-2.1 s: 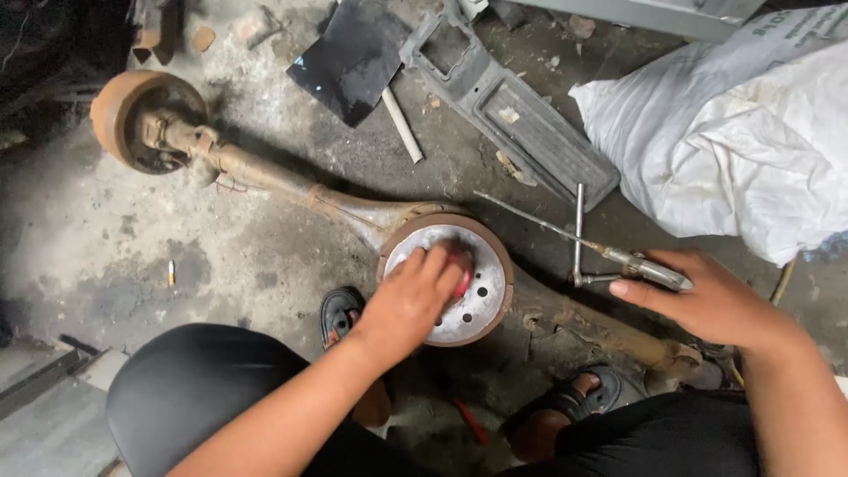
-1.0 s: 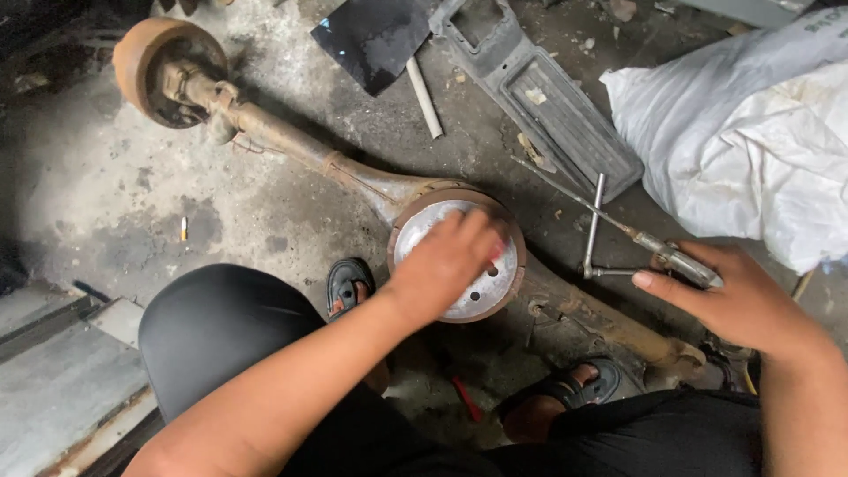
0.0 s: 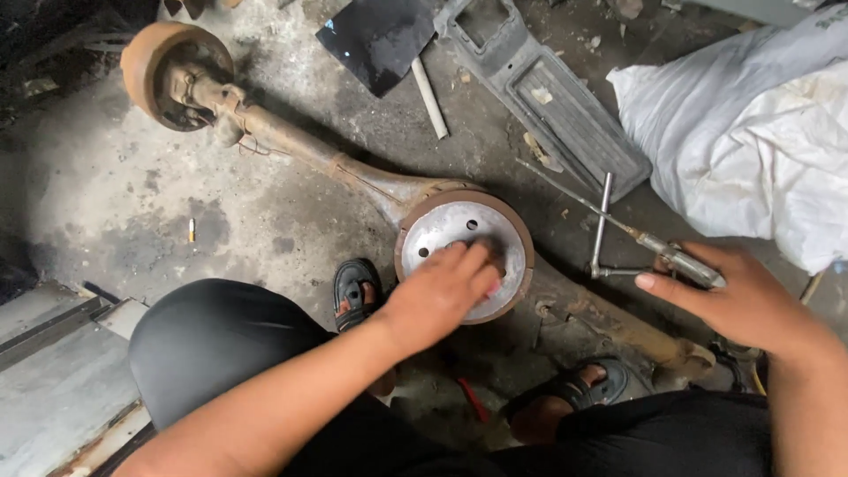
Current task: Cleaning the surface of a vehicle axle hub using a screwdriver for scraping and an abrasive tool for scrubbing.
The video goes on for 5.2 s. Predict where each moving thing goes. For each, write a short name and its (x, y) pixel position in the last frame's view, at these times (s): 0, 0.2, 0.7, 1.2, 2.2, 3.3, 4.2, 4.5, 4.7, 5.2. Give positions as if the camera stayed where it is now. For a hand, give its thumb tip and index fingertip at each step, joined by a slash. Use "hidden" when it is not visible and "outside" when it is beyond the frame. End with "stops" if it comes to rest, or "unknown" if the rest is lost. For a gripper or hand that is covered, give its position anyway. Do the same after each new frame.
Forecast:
red wire cup brush: (490, 272) (475, 309) (461, 244) (460, 226) (481, 238) (473, 316) (469, 229) (482, 292) (501, 263) (486, 296)
long thin metal tool with handle (screwdriver or air gun): (645, 240) (652, 240) (639, 238) (653, 279) (693, 240) (668, 236) (642, 231) (649, 231) (636, 221) (630, 230)
left hand: (457, 287)/(492, 272) (466, 319)/(478, 311) (444, 256)/(456, 245) (463, 242)/(454, 204) (483, 260)/(484, 217) (458, 336)/(484, 333) (430, 257)/(477, 209) (451, 331)/(498, 312) (464, 285)/(497, 261) (469, 325)/(502, 313)
right hand: (643, 281)/(645, 266) (647, 282)/(655, 281) (637, 280)/(645, 281) (669, 323)/(682, 327) (686, 275)/(695, 268) (662, 272)/(668, 267) (639, 267)/(642, 256) (645, 263)/(650, 250) (631, 254)/(632, 243) (627, 263)/(631, 253)

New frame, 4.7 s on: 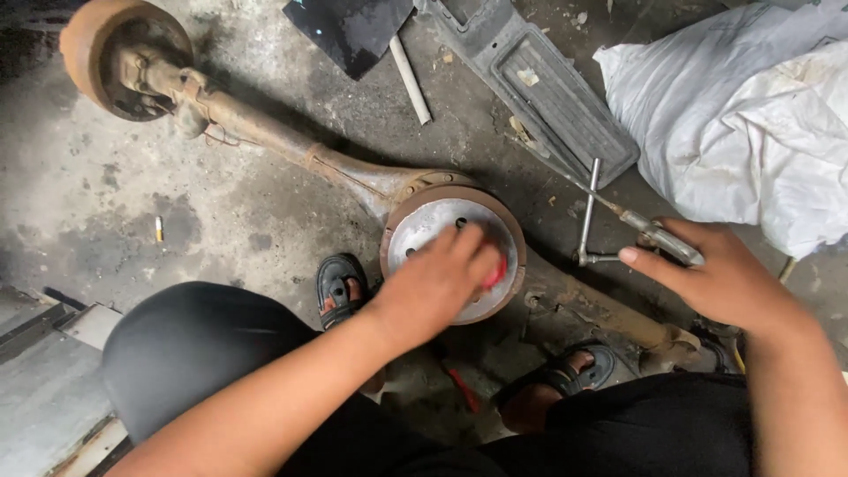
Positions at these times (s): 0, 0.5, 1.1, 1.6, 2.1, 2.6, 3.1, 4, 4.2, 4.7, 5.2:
red wire cup brush: (492, 265) (476, 299) (448, 272) (407, 264) (433, 270) (426, 246) (486, 249) (482, 263) (489, 298) (473, 306) (403, 262)
long thin metal tool with handle (screwdriver or air gun): (631, 219) (624, 227) (635, 259) (644, 239) (651, 222) (639, 252) (650, 234) (647, 244) (643, 246) (636, 243) (625, 304)
left hand: (453, 289)/(487, 263) (460, 330)/(494, 317) (426, 308)/(460, 281) (402, 273)/(412, 276) (415, 291)/(436, 283) (429, 261)/(425, 227) (477, 267)/(493, 238) (478, 285)/(492, 262) (480, 320)/(486, 300) (467, 338)/(475, 314) (397, 301)/(402, 256)
right hand: (627, 254)/(626, 241) (622, 263)/(624, 250) (646, 299)/(649, 294) unknown

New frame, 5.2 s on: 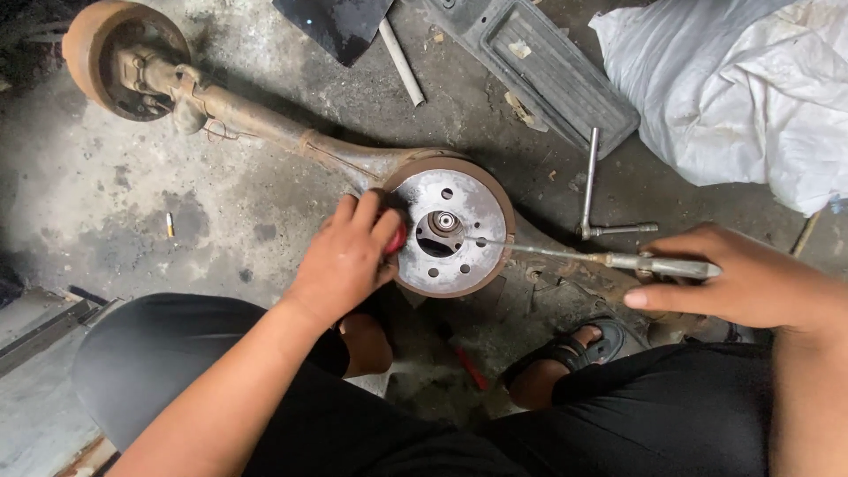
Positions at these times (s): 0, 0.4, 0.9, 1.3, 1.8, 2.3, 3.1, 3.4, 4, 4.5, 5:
red wire cup brush: (394, 232) (401, 228) (424, 248) (422, 215) (461, 194) (491, 232) (401, 220) (404, 205) (435, 145) (494, 170) (450, 137)
long thin metal tool with handle (screwdriver or air gun): (617, 260) (622, 260) (627, 235) (642, 227) (674, 181) (660, 190) (629, 206) (623, 221) (656, 199) (663, 186) (676, 183)
left hand: (391, 271)/(392, 224) (401, 264)/(399, 234) (412, 276)/(414, 239) (418, 234)/(410, 202) (452, 213)/(464, 210) (473, 244)/(486, 238) (402, 239)/(392, 215) (409, 216)/(395, 199) (452, 157)/(432, 137) (490, 176)/(476, 149) (458, 160)/(444, 130)
right hand: (629, 297)/(643, 297) (635, 295)/(640, 285) (634, 290)/(657, 289) (650, 278)/(659, 273) (667, 226)/(693, 241) (653, 232)/(663, 234) (631, 241)/(638, 241) (624, 256)/(649, 266) (654, 237)/(672, 244) (660, 223)/(672, 232) (670, 224)/(693, 236)

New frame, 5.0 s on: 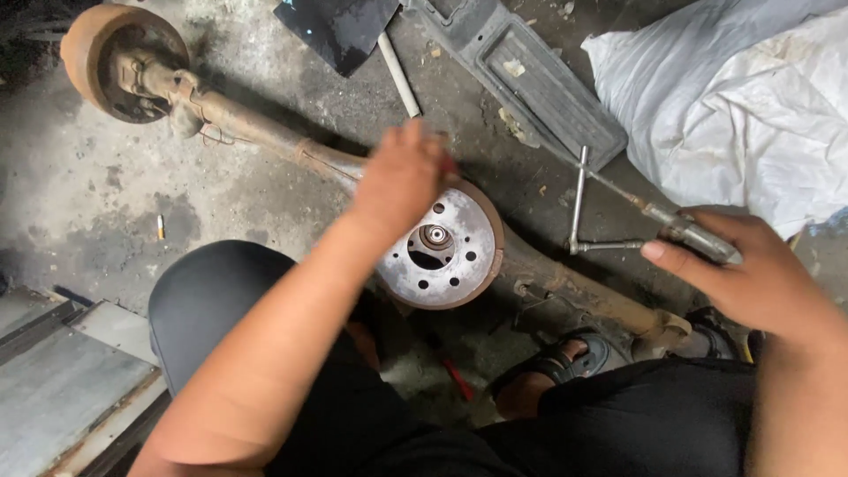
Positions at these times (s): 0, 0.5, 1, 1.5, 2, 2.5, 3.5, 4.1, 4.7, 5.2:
red wire cup brush: (443, 160) (387, 183) (374, 254) (364, 227) (347, 230) (341, 247) (388, 195) (420, 225) (399, 208) (396, 215)
long thin metal tool with handle (screwdriver or air gun): (656, 213) (638, 222) (607, 230) (611, 232) (609, 234) (604, 238) (594, 219) (593, 231) (554, 305) (575, 267)
left hand: (450, 182)/(437, 153) (400, 190)/(379, 169) (375, 268)/(364, 246) (369, 249)/(356, 229) (356, 256)/(340, 220) (354, 269)/(332, 245) (396, 214)/(386, 170) (402, 251)/(420, 205) (401, 236)/(397, 182) (399, 243)/(397, 190)
right hand: (650, 252)/(671, 264) (635, 258)/(640, 254) (609, 268)/(617, 265) (613, 270)/(620, 268) (609, 273)/(619, 272) (602, 276)/(617, 279) (581, 250)/(605, 235) (608, 268)/(605, 243) (567, 338)/(601, 339) (596, 309)/(603, 311)

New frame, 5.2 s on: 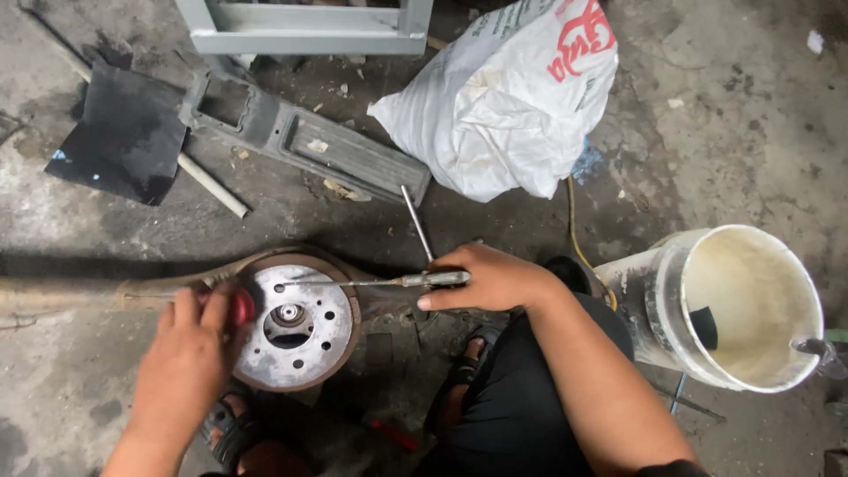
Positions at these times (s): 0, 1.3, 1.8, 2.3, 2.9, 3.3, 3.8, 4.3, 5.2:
red wire cup brush: (238, 307) (234, 291) (225, 290) (295, 311) (273, 287) (292, 295) (296, 312) stops
long thin metal tool with handle (screwdriver or air gun): (398, 281) (415, 266) (433, 273) (485, 255) (443, 244) (428, 260) (438, 243) (431, 252) (418, 250)
left hand: (251, 332)/(230, 285) (235, 311)/(232, 278) (218, 322)/(227, 273) (268, 339)/(295, 290) (288, 301)/(279, 283) (295, 321)/(298, 288) (297, 331)/(297, 302) (292, 324)/(298, 307) (284, 338)/(294, 291)
right hand: (423, 306)/(436, 304) (431, 295)/(440, 294) (451, 296)/(463, 293) (498, 273)/(496, 258) (457, 268)/(474, 271) (439, 279)/(456, 266) (447, 265)/(475, 273) (438, 273)/(446, 259) (431, 274)/(445, 280)

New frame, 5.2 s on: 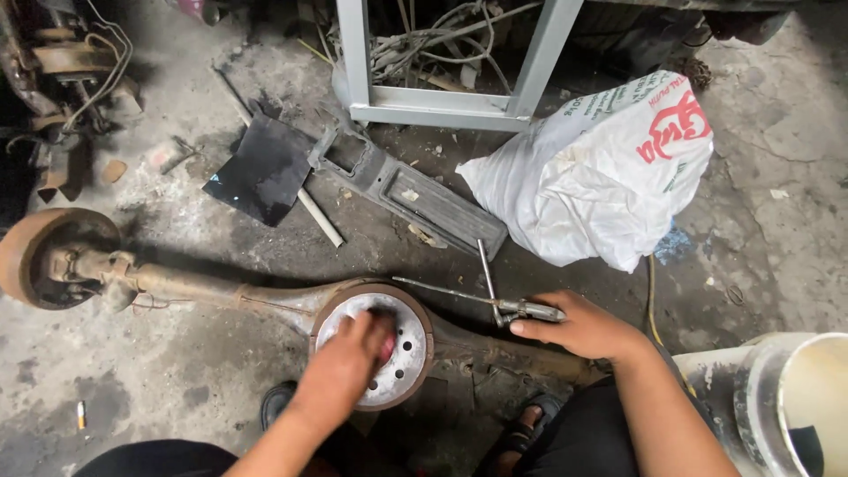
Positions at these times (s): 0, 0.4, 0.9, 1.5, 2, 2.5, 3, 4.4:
red wire cup brush: (383, 339) (377, 335) (352, 318) (355, 326) (360, 328) (355, 330) (380, 349) (388, 347)
long thin metal tool with handle (screwdriver or air gun): (501, 303) (499, 311) (498, 312) (497, 317) (495, 314) (504, 328) (512, 309) (491, 310)
left hand: (368, 363)/(384, 323) (360, 361)/(376, 320) (359, 340)/(352, 302) (359, 345)/(349, 312) (369, 348)/(363, 317) (345, 345)/(346, 317) (355, 371)/(374, 342) (359, 369)/(379, 344)
right hand: (512, 328)/(522, 335) (511, 333)/(531, 342) (511, 337)/(527, 344) (509, 340)/(524, 346) (509, 338)/(523, 346) (515, 349)/(529, 352) (523, 337)/(540, 342) (503, 335)/(521, 339)

